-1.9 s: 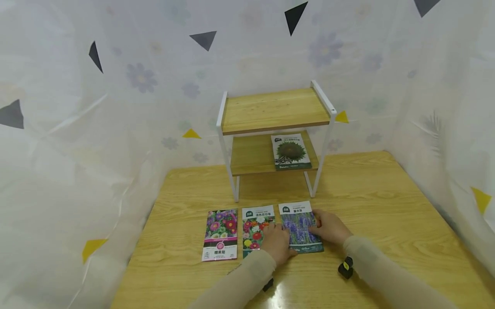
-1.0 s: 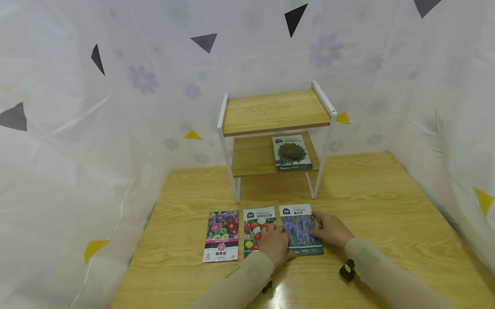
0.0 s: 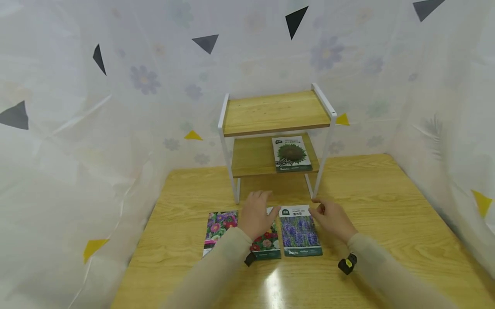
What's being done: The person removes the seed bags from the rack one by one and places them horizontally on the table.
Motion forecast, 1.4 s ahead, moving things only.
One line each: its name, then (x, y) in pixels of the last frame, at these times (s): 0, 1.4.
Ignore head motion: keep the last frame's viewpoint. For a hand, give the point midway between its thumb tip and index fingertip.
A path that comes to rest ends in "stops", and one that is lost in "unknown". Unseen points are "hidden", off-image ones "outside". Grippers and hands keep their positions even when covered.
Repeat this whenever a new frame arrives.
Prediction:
left hand: (280, 200) (282, 155)
right hand: (312, 205) (298, 150)

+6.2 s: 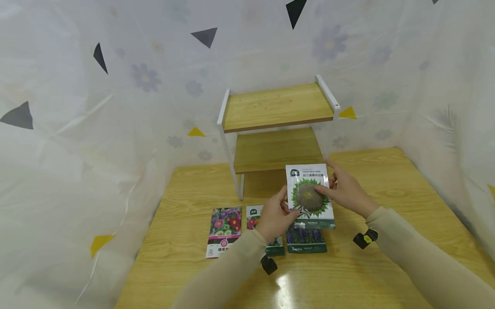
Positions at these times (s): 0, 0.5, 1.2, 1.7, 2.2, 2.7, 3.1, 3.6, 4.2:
sunflower seed packet: (310, 196) (321, 201) (327, 204) (337, 210) (345, 219) (346, 224) stops
left hand: (296, 198) (308, 209) (317, 220) (328, 228) (337, 236) (339, 241) (338, 244) stops
right hand: (322, 173) (330, 177) (337, 182) (345, 188) (351, 197) (352, 204) stops

